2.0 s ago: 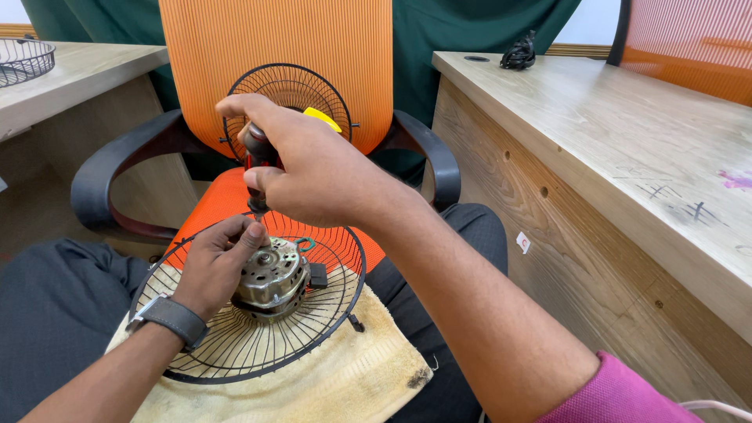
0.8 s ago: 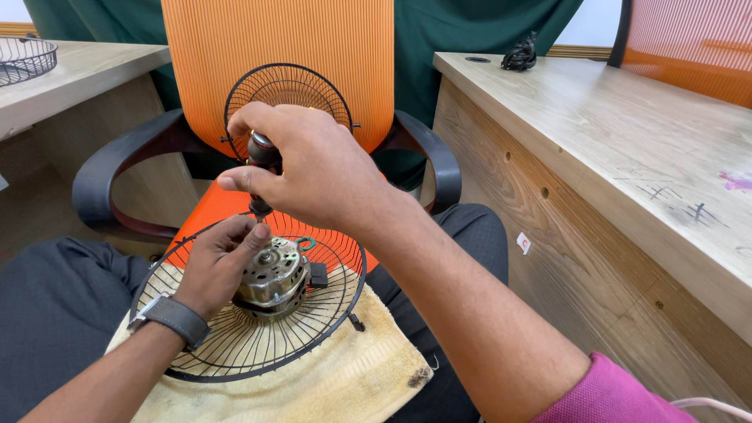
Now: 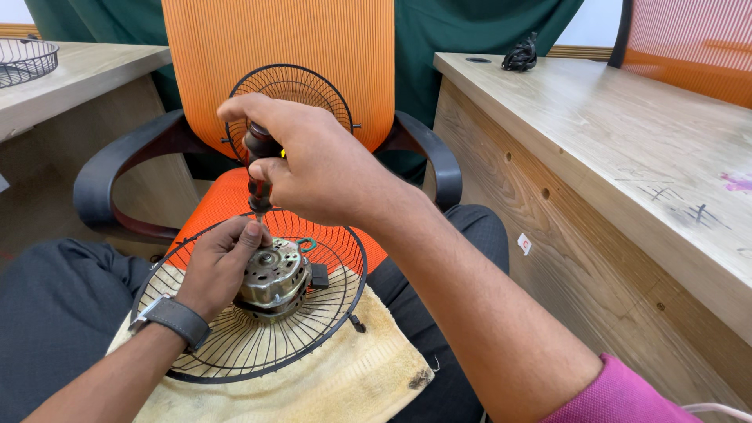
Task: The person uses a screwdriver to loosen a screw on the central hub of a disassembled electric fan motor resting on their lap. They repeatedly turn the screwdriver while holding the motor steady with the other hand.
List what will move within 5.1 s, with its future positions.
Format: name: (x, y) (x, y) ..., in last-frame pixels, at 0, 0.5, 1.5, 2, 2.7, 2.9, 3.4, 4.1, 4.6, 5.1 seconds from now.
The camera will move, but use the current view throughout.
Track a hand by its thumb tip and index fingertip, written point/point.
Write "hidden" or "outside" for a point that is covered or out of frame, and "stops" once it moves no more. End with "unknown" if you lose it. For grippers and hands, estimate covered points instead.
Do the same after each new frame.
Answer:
black and red screwdriver: (260, 179) (260, 179) (266, 185) (292, 167) (287, 168) (282, 167) (284, 172) (277, 173) (267, 176) (271, 168)
silver metal fan motor: (273, 277) (273, 277) (274, 277) (274, 279) (258, 288) (258, 289) (261, 287) stops
left hand: (257, 225)/(265, 245) (254, 224)/(265, 246) (285, 249)/(275, 243) (284, 253)/(281, 247) (268, 262)/(275, 249) (275, 261)/(278, 255) (265, 256)/(275, 250) (276, 249)/(277, 251) (272, 252)/(274, 248) (277, 253)/(281, 247)
right hand: (253, 171)/(226, 110) (240, 165)/(225, 118) (243, 172)/(251, 119) (272, 141)/(290, 97) (266, 136)/(284, 99) (259, 140)/(276, 103) (258, 143)/(275, 102) (262, 142)/(264, 89) (247, 152)/(241, 91) (243, 161)/(243, 94)

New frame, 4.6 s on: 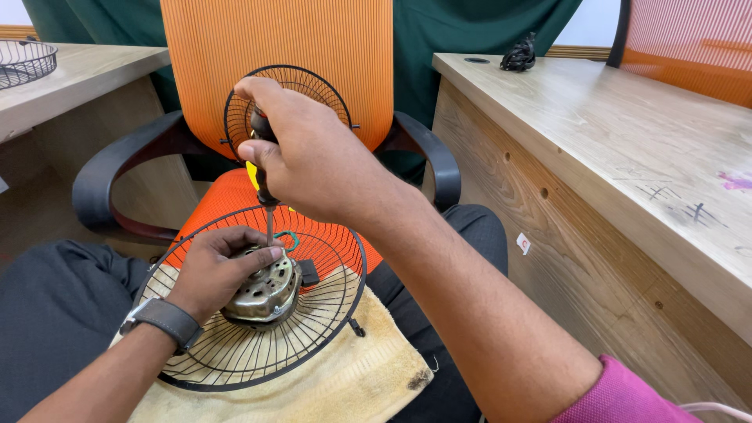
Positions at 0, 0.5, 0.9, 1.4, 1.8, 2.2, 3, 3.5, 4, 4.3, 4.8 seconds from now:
black and red screwdriver: (266, 176) (270, 169) (277, 165) (277, 164) (282, 164) (284, 169) (274, 167) (272, 168) (270, 168) (275, 169) (266, 169)
right hand: (245, 153)/(240, 92) (242, 162)/(242, 95) (244, 156)/(265, 89) (251, 166)/(247, 85) (255, 159)/(266, 102) (249, 157)/(274, 94) (245, 164)/(248, 100) (246, 171)/(247, 85) (230, 169)/(253, 115) (259, 173)/(239, 96) (255, 174)/(236, 100)

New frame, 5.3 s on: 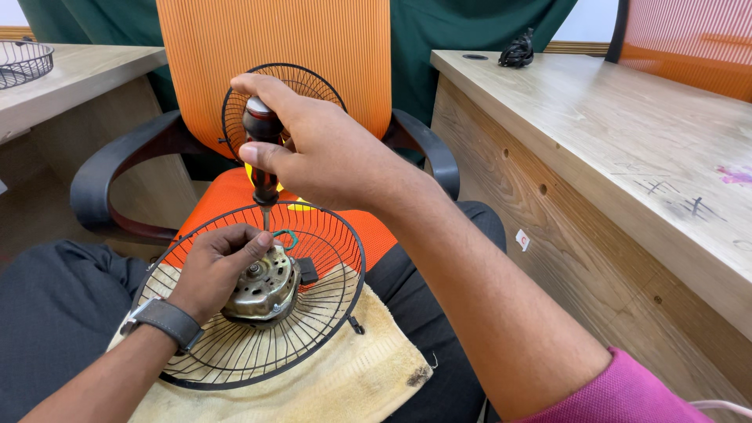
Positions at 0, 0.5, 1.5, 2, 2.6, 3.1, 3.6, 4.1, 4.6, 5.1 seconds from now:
right hand: (241, 155)/(236, 77) (252, 164)/(227, 80) (256, 164)/(218, 85) (246, 160)/(241, 100) (237, 162)/(247, 100) (240, 150)/(251, 90) (236, 158)/(236, 92) (242, 157)/(249, 93) (239, 158)/(237, 71) (238, 161)/(235, 80)

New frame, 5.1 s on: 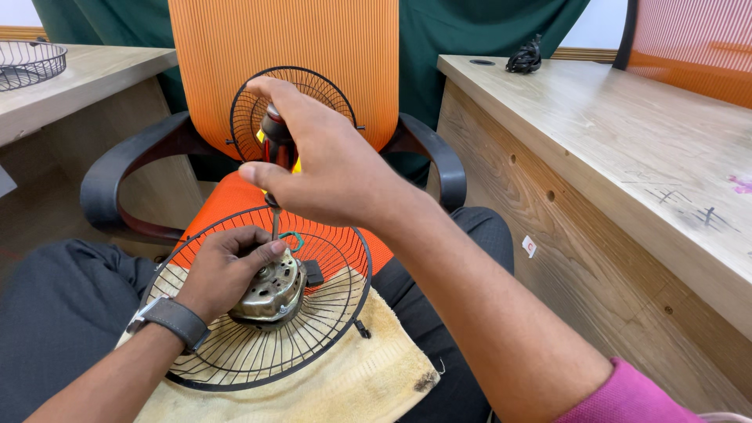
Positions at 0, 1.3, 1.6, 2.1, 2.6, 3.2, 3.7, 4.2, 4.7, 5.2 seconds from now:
right hand: (248, 164)/(247, 84) (248, 169)/(259, 110) (240, 168)/(242, 107) (259, 164)/(258, 98) (255, 159)/(262, 113) (249, 162)/(276, 133) (250, 176)/(254, 123) (242, 173)/(259, 123) (239, 162)/(252, 108) (249, 169)/(258, 111)

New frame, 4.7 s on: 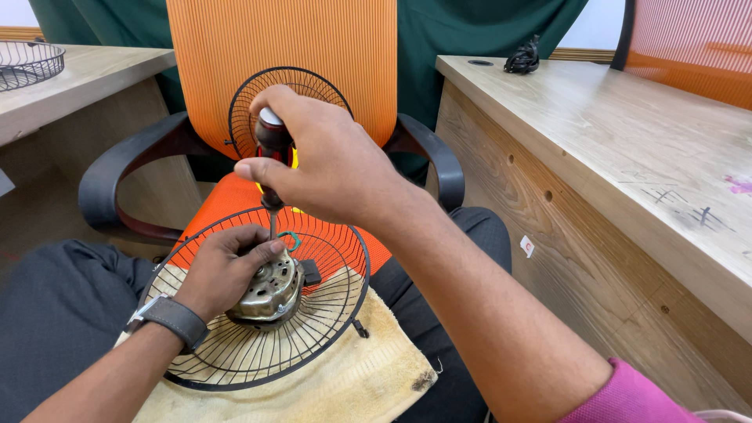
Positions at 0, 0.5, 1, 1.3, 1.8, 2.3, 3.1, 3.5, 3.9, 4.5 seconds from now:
black and red screwdriver: (274, 170) (278, 172) (261, 176) (273, 163) (285, 150) (295, 166) (292, 177) (297, 181) (287, 185) (290, 174)
left hand: (279, 246)/(279, 249) (279, 246)/(275, 249) (283, 248)/(275, 252) (272, 249)/(260, 242) (266, 249)/(265, 246) (276, 259)/(284, 255) (276, 266)/(278, 259) (287, 261)/(283, 259) (287, 261)/(282, 259) (277, 255)/(277, 253)
right hand: (236, 164)/(249, 109) (246, 170)/(254, 112) (238, 194)/(244, 120) (253, 175)/(260, 97) (264, 149)/(276, 69) (276, 158)/(287, 94) (277, 168)/(270, 88) (285, 174)/(266, 111) (284, 175)/(243, 132) (269, 153)/(274, 114)

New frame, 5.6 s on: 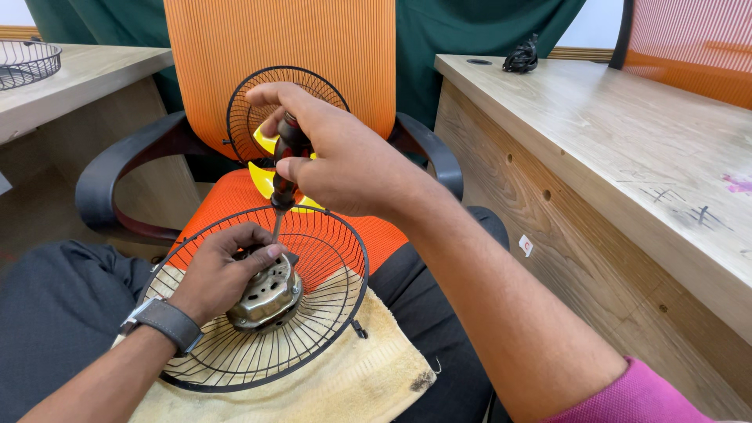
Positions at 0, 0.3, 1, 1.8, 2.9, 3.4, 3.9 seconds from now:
right hand: (269, 164)/(247, 93) (261, 163)/(257, 107) (251, 171)/(249, 107) (267, 171)/(240, 94) (262, 165)/(244, 105) (262, 176)/(240, 106) (255, 165)/(229, 108)

